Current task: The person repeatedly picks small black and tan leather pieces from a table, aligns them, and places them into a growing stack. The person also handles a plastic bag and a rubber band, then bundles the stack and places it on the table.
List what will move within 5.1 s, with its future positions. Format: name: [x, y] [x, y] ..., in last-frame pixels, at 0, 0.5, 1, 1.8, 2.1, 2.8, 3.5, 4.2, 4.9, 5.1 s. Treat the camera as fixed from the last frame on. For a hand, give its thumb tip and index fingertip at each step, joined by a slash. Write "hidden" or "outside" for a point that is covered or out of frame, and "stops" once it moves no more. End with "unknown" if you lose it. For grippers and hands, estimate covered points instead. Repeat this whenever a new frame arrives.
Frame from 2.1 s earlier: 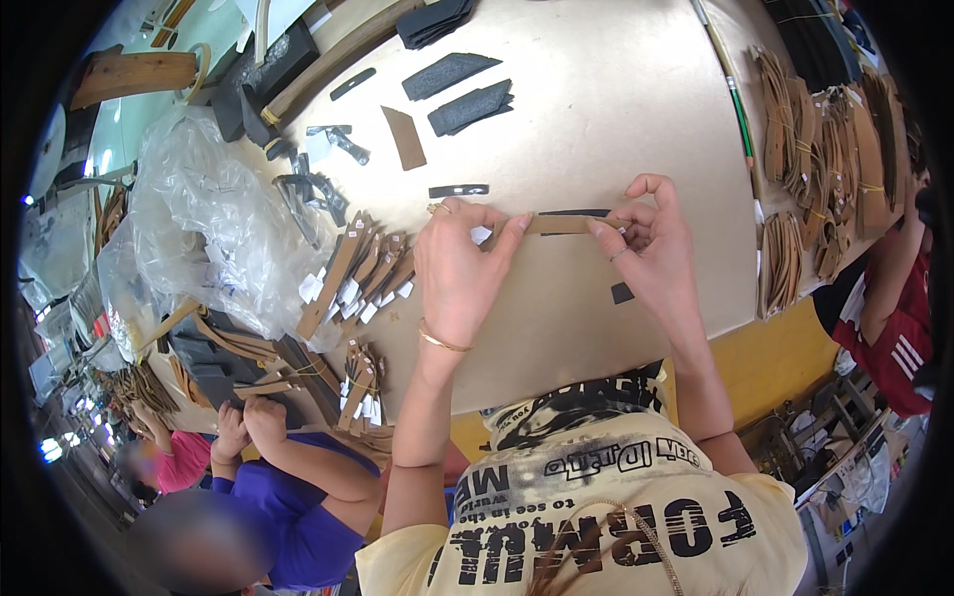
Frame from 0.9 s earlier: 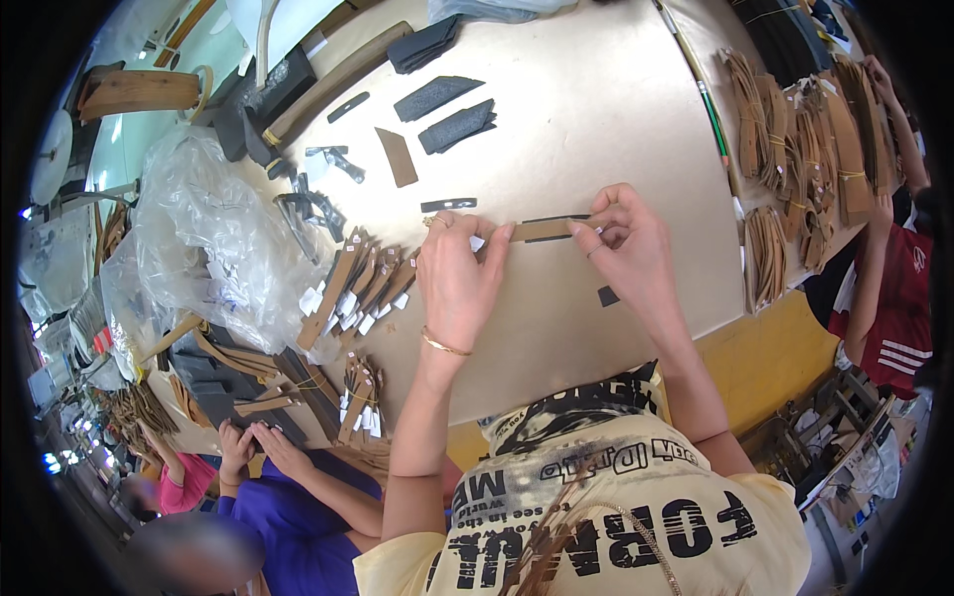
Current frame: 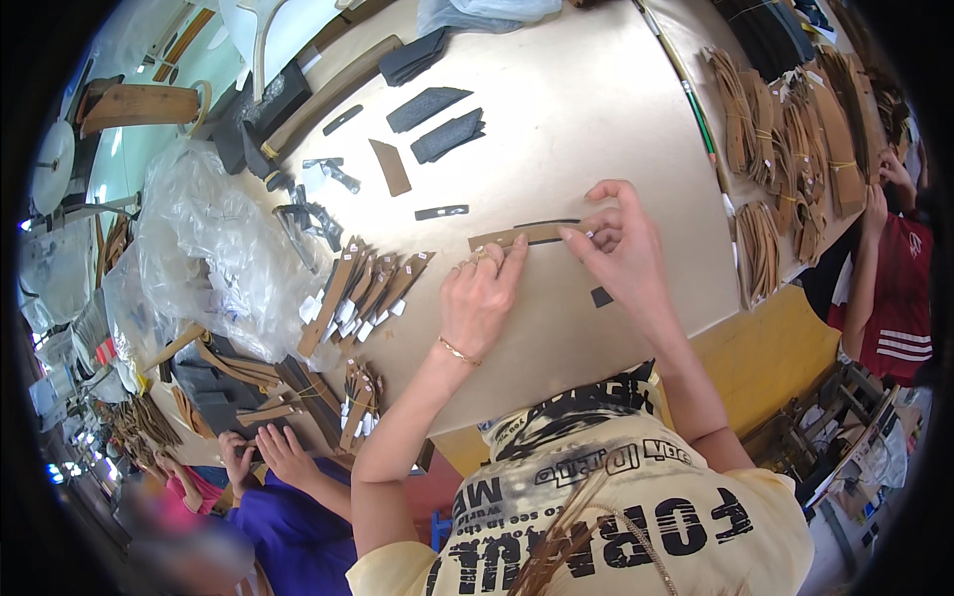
tan leather strip with black backing and white label: [537, 234] [535, 232] [516, 219] [524, 196] [519, 198] [514, 205] [517, 201] [516, 206] [514, 207] [518, 197]
left hand: [498, 266]/[522, 238] [505, 266]/[522, 236] [498, 261]/[489, 247] [455, 247]/[457, 218] [501, 226]/[500, 210] [495, 237]/[493, 201] [503, 221]/[488, 193] [493, 219]/[485, 206] [495, 250]/[503, 217] [503, 231]/[503, 207]
right hand: [573, 230]/[592, 202] [585, 231]/[593, 209] [549, 273]/[536, 246] [517, 219]/[524, 210] [522, 200]/[529, 205] [527, 190]/[535, 200] [527, 192]/[531, 198] [533, 241]/[518, 204] [541, 205]/[532, 182] [535, 189]/[532, 169]

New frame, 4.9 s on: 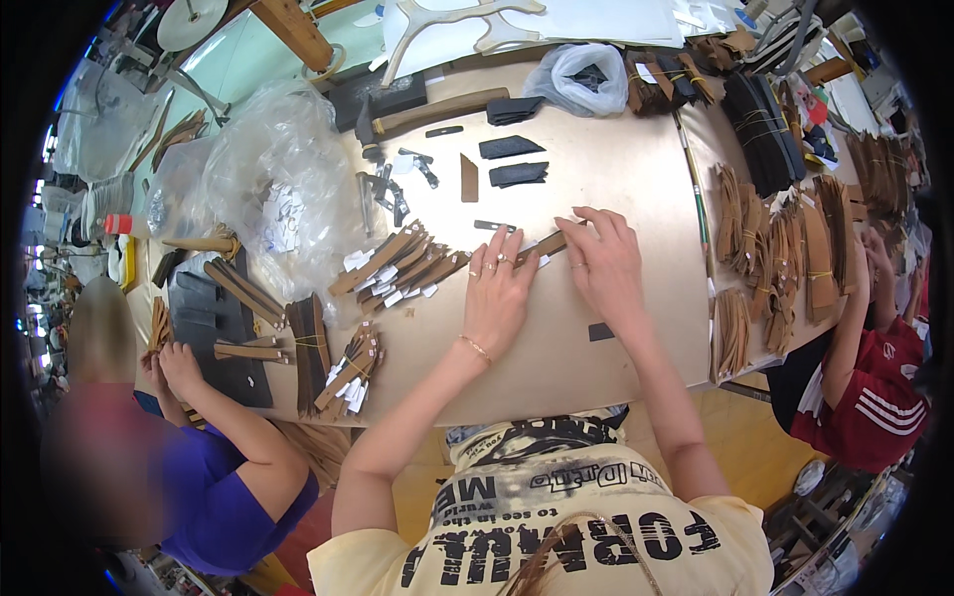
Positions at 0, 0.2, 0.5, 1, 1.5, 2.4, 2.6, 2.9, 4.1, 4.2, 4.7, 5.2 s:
tan leather strip with black backing and white label: [546, 247] [551, 241] [531, 281] [423, 262] hidden hidden hidden hidden hidden hidden hidden hidden
stack of tan leather strips with white labels: [400, 268] [400, 268] [400, 268] [400, 264] [420, 264] [413, 268] [415, 251] [414, 225] [541, 407] [545, 406] [547, 402] [550, 398]
left hand: [518, 279]/[533, 254] [530, 264]/[536, 246] [531, 292]/[518, 245] [410, 276]/[381, 230] [450, 291]/[397, 236] [435, 289]/[406, 243] [427, 274]/[404, 246] [419, 255]/[406, 249] [523, 408]/[578, 383] [534, 410]/[575, 382] [522, 411]/[554, 397] [529, 425]/[564, 394]
right hand: [567, 250]/[566, 230] [564, 239]/[567, 223] [541, 270]/[546, 261] [433, 246]/[438, 208] [543, 273]/[543, 252] [448, 276]/[443, 269] [439, 263]/[439, 253] [432, 245]/[419, 229] [525, 389]/[519, 383] [534, 393]/[524, 379] [565, 415]/[549, 408] [570, 411]/[557, 407]

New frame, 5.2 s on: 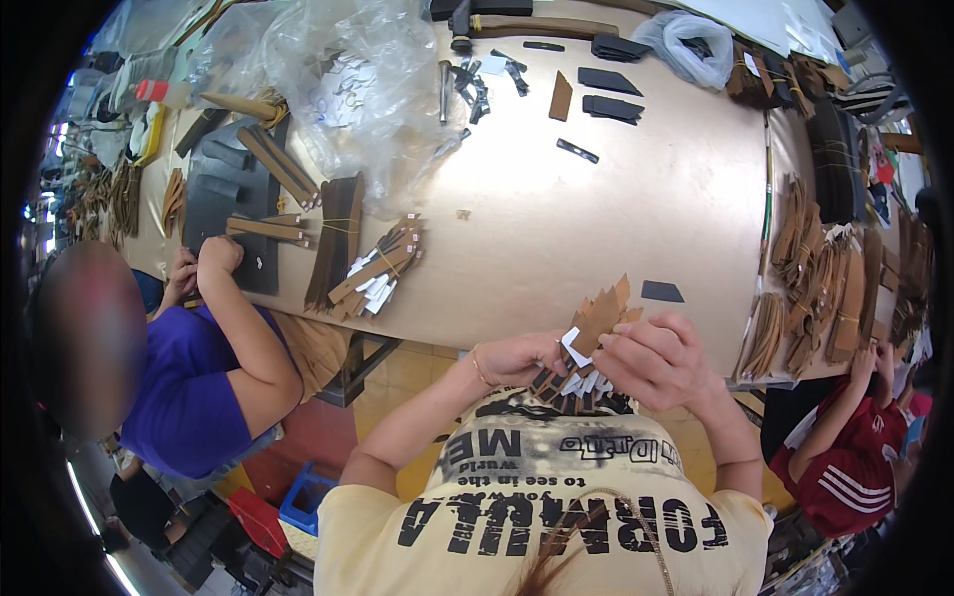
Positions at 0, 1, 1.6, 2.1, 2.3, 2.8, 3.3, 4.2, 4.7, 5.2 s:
stack of tan leather strips with white labels: [587, 346] [582, 350] [578, 251] [578, 253] [579, 256] [563, 262] [533, 220] [534, 223] [548, 234] [553, 239]
left hand: [557, 369]/[598, 346] [571, 325]/[618, 337] [565, 277]/[556, 201] [577, 279]/[583, 221] [596, 307]/[579, 220] [530, 218]/[574, 225] [487, 190]/[559, 184] [495, 194]/[556, 169] [509, 209]/[562, 186] [517, 215]/[571, 203]
right hand: [614, 363]/[602, 354] [587, 307]/[558, 300] [596, 278]/[588, 253] [595, 231]/[572, 229] [588, 231]/[567, 235] [547, 217]/[567, 216] [551, 226]/[580, 175] [556, 224]/[567, 191] [557, 216]/[574, 192] [562, 218]/[572, 211]

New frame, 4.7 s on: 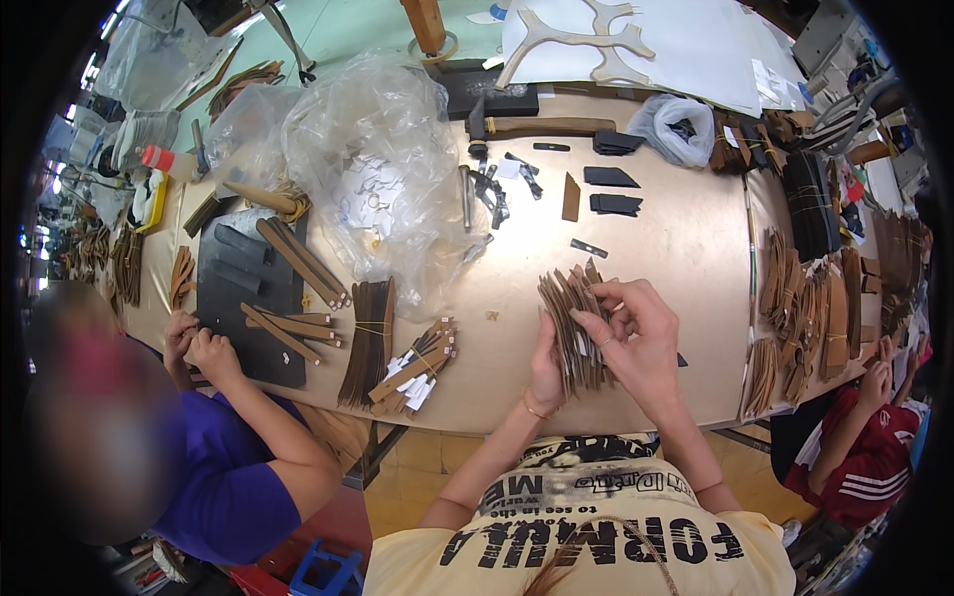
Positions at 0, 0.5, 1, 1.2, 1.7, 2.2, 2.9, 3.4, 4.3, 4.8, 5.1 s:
stack of tan leather strips with white labels: [575, 328] [580, 331] [570, 333] [562, 338] [534, 356] [408, 333] [377, 341] [481, 324] [519, 337] [474, 339] [476, 333]
left hand: [539, 307]/[579, 280] [544, 311]/[588, 294] [535, 312]/[581, 289] [548, 323]/[534, 285] [535, 350]/[485, 300] [420, 350]/[427, 326] [378, 349]/[391, 328] [477, 345]/[489, 319] [522, 364]/[511, 327] [479, 357]/[470, 319] [479, 354]/[474, 322]
right hand: [586, 314]/[599, 291] [589, 315]/[597, 307] [579, 320]/[593, 286] [551, 317]/[573, 246] [518, 317]/[523, 316] [371, 234]/[375, 218] [369, 212]/[379, 215] [520, 222]/[520, 209] [387, 207]/[387, 199] [327, 211]/[323, 204] [298, 202]/[303, 201]

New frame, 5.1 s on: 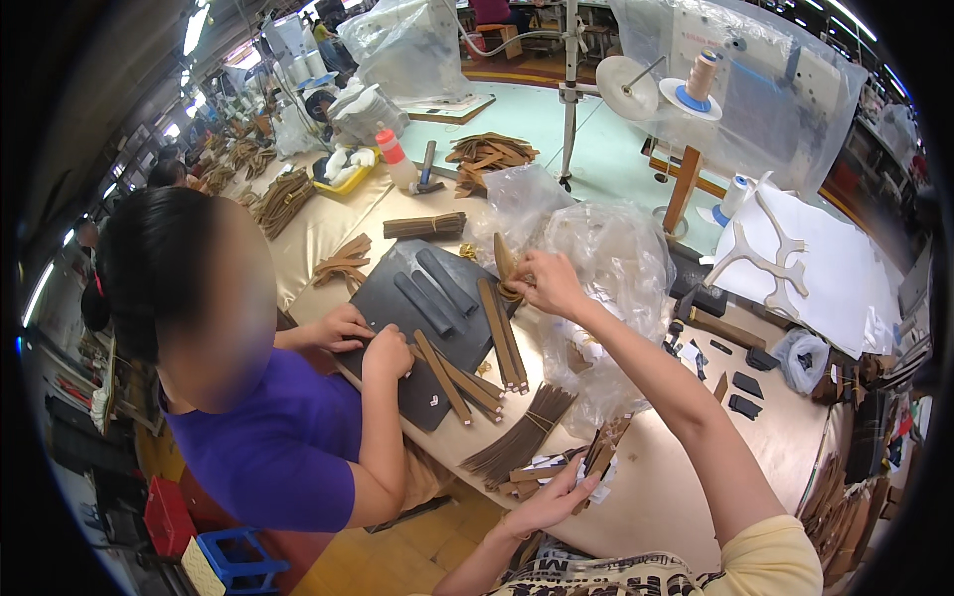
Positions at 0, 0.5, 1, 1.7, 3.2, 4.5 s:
stack of tan leather strips with white labels: [598, 460] [594, 456] [570, 434] [680, 493] [684, 511] [568, 462]
yellow rubber band: [511, 286] [487, 189] [660, 378] [664, 456] [682, 511] [565, 459]
left hand: [596, 477]/[597, 452] [590, 475]/[588, 449] [565, 456]/[592, 432] [666, 514]/[675, 469] [680, 529]/[684, 508] [485, 469]/[481, 444]
right hand: [513, 282]/[515, 283] [479, 177]/[463, 183] [638, 401]/[624, 349] [650, 431]/[646, 406] [692, 547]/[701, 470] [582, 481]/[578, 449]

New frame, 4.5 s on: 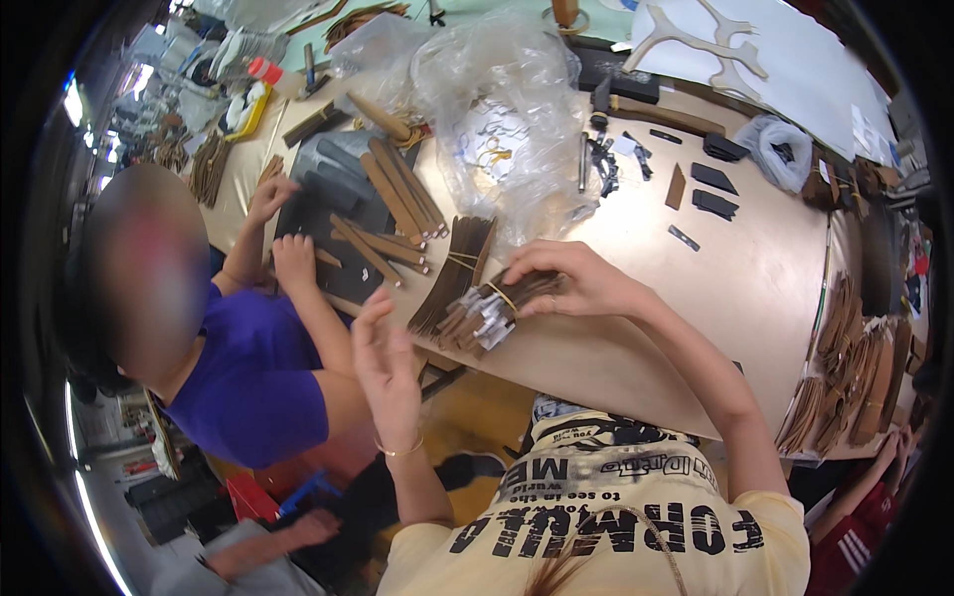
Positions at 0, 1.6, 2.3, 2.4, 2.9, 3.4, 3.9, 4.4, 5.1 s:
bundle of plain tan leather strips: [801, 416] [791, 410] [822, 377] [797, 313] [643, 314] [660, 305] [678, 317] [673, 282] [675, 343]
small black leather piece: [738, 368] [738, 368] [738, 368] [738, 368] [769, 286] [776, 282] [797, 268] stops
left hand: [413, 331]/[400, 306] [778, 425]/[787, 424] [808, 384]/[818, 364] [791, 306]/[790, 298] [596, 275]/[621, 275] [655, 287]/[671, 280] [659, 287]/[690, 296] [656, 268]/[659, 252] [669, 350]/[670, 362]

